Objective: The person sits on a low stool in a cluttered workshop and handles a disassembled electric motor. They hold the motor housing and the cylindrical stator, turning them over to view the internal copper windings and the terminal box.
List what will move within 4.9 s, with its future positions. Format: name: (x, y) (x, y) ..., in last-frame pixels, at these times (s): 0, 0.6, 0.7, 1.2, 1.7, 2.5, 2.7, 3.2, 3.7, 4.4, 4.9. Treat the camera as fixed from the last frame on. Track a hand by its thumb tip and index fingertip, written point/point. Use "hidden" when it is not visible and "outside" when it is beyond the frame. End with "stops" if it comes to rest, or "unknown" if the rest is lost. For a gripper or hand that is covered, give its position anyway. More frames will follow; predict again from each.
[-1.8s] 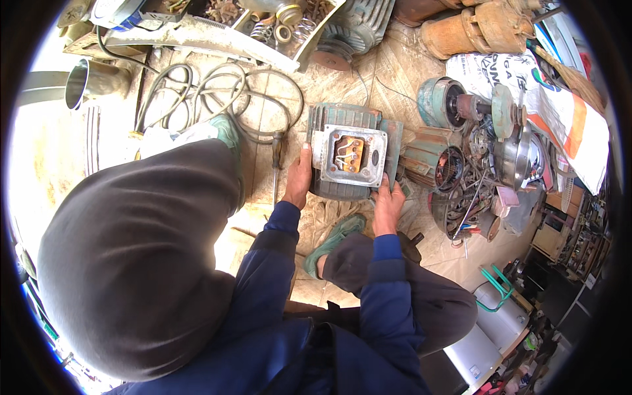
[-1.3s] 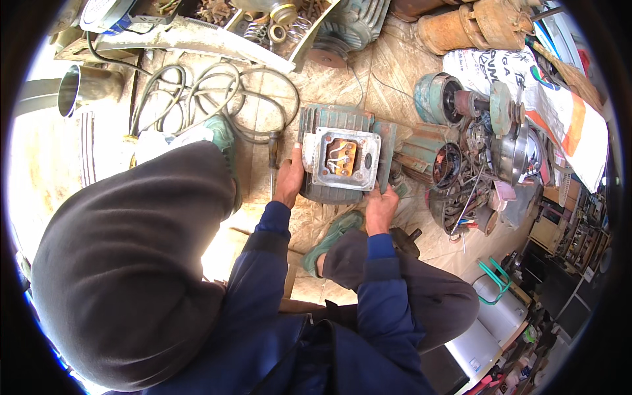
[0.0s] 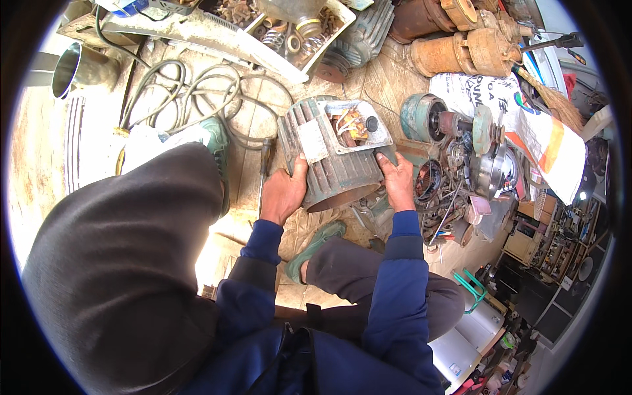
finned teal motor housing with copper windings: (334, 153) (326, 160) (327, 160) (327, 151) (333, 153) (312, 155) (309, 152) stops
left hand: (302, 155)/(285, 181) (286, 159)/(282, 186) (286, 156)/(280, 184) (287, 116)/(282, 114) (314, 105)/(316, 123) (280, 105)/(290, 113) (277, 107)/(290, 113) (277, 113)/(286, 119) (271, 115)/(285, 118) (266, 114)/(281, 115) (272, 112)/(287, 116)
right hand: (380, 155)/(385, 154) (371, 159)/(376, 162) (372, 156)/(378, 160) (371, 139)/(374, 152) (373, 154)/(368, 160) (364, 161)/(360, 177) (362, 161)/(358, 178) (362, 166)/(361, 179) (360, 167)/(361, 185) (359, 165)/(362, 179) (365, 160)/(367, 167)

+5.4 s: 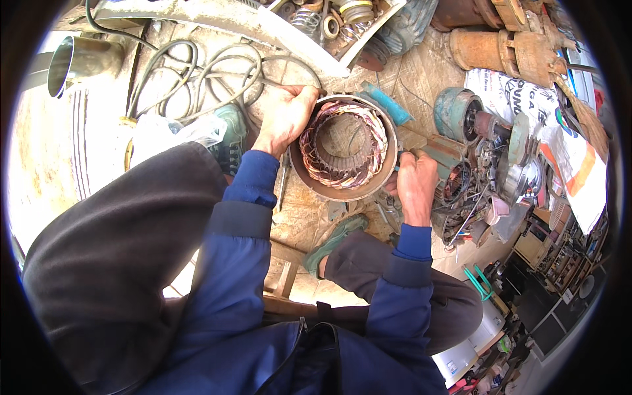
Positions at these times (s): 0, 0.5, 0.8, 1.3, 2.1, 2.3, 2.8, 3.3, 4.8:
finned teal motor housing with copper windings: (345, 144) (355, 154) (349, 152) (350, 153) (346, 155) (336, 158) (328, 161) (321, 166) (315, 160)
left hand: (315, 91)/(322, 102) (328, 102)/(335, 105) (318, 99)/(328, 102) (317, 102)/(328, 104) (313, 105)/(326, 106) (297, 110)/(314, 108) (273, 117)/(287, 120) (250, 128)/(284, 121) (262, 142)/(274, 123)
right hand: (407, 155)/(402, 163) (412, 163)/(401, 161) (408, 162)/(401, 160) (411, 161)/(410, 155) (405, 166)/(403, 163) (399, 171)/(403, 165) (389, 175)/(402, 166) (376, 176)/(396, 160) (373, 178)/(386, 156)

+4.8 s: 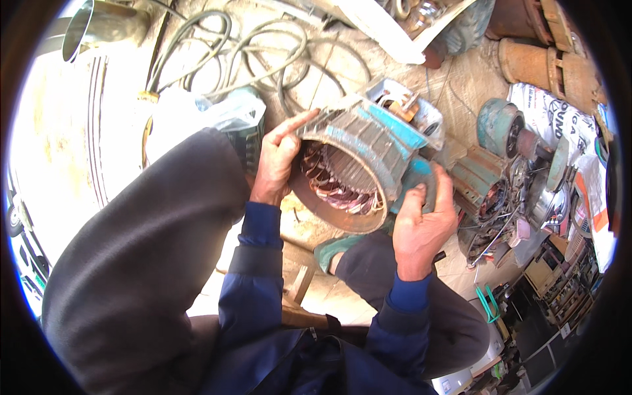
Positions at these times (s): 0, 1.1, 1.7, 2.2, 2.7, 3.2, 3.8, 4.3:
finned teal motor housing with copper windings: (358, 158) (383, 174) (375, 163) (385, 159) (388, 158) (396, 156) (385, 173) (383, 184)
left hand: (299, 130)/(313, 110) (344, 112)/(362, 123) (320, 111)/(349, 119) (337, 100)/(357, 115) (341, 101)/(360, 112) (357, 97)/(371, 110) (354, 132)/(360, 119) (356, 149)/(357, 128)
right hand: (421, 187)/(437, 164) (440, 192)/(443, 190) (441, 165)/(441, 179) (458, 164)/(448, 180) (462, 162)/(452, 178) (470, 163)/(456, 180) (449, 192)/(448, 189) (444, 211)/(447, 196)

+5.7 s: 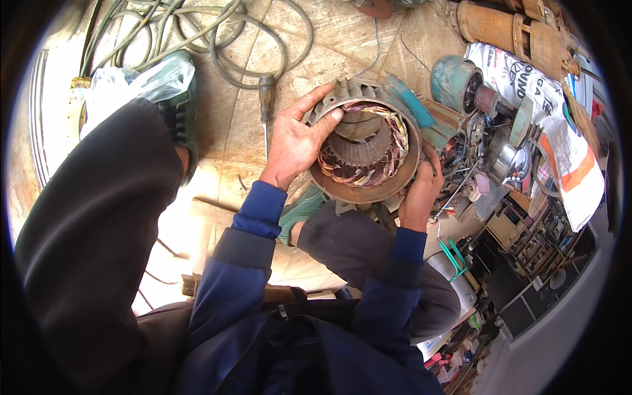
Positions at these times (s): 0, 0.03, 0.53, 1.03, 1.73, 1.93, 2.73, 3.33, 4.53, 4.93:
finned teal motor housing with copper windings: (364, 140) (366, 140) (373, 140) (377, 140) (385, 140) (385, 138) (383, 131) (383, 119) (378, 104) (376, 104)
left hand: (343, 114)/(334, 87) (342, 114)/(334, 87) (351, 117)/(340, 89) (359, 116)/(349, 88) (367, 114)/(354, 86) (367, 113)/(355, 86) (373, 90)/(357, 75) (371, 75)/(350, 67) (365, 54)/(357, 63) (366, 44)/(353, 64)
right hand: (423, 161)/(420, 144) (423, 161)/(420, 143) (427, 155)/(423, 139) (428, 151)/(423, 139) (428, 153)/(423, 143) (427, 154)/(422, 143) (432, 148)/(420, 154) (440, 139)/(424, 154) (447, 123)/(430, 143) (446, 123)/(428, 142)

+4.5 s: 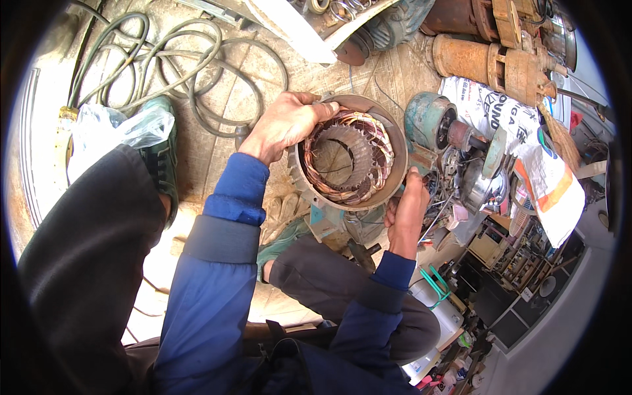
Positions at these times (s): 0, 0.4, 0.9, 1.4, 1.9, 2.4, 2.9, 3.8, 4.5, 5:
finned teal motor housing with copper windings: (349, 153) (347, 153) (341, 152) (336, 154) (345, 159) stops
left hand: (337, 106)/(329, 113) (338, 96)/(325, 113) (324, 92)/(323, 106) (315, 97)/(317, 110) (332, 105)/(327, 114) (329, 106)/(327, 116) (326, 105)/(326, 115) (323, 106)/(323, 116) (329, 107)/(325, 116) (322, 108)/(324, 116)
right hand: (416, 167)/(401, 187) (416, 167)/(398, 187) (411, 168)/(396, 184) (406, 172)/(392, 185) (409, 178)/(394, 190) stops

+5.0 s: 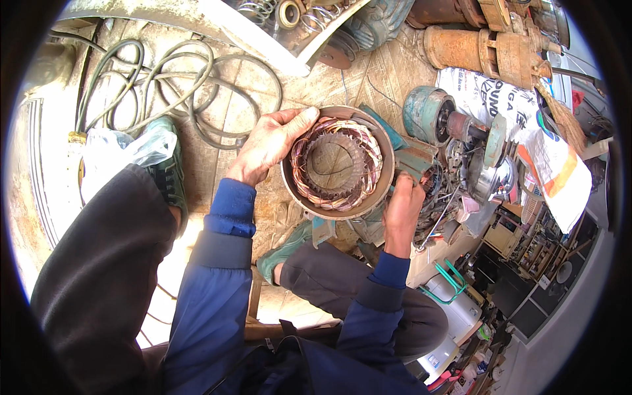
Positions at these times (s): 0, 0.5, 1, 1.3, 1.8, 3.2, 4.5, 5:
finned teal motor housing with copper windings: (338, 163) (337, 163) (336, 164) (333, 163) (335, 167) (329, 180) stops
left hand: (313, 114)/(317, 121) (313, 114)/(317, 121) (313, 116)/(316, 122) (308, 114)/(313, 121) (314, 117)/(317, 124) (295, 140)/(297, 129) (293, 145)/(295, 130) (284, 139)/(290, 128)

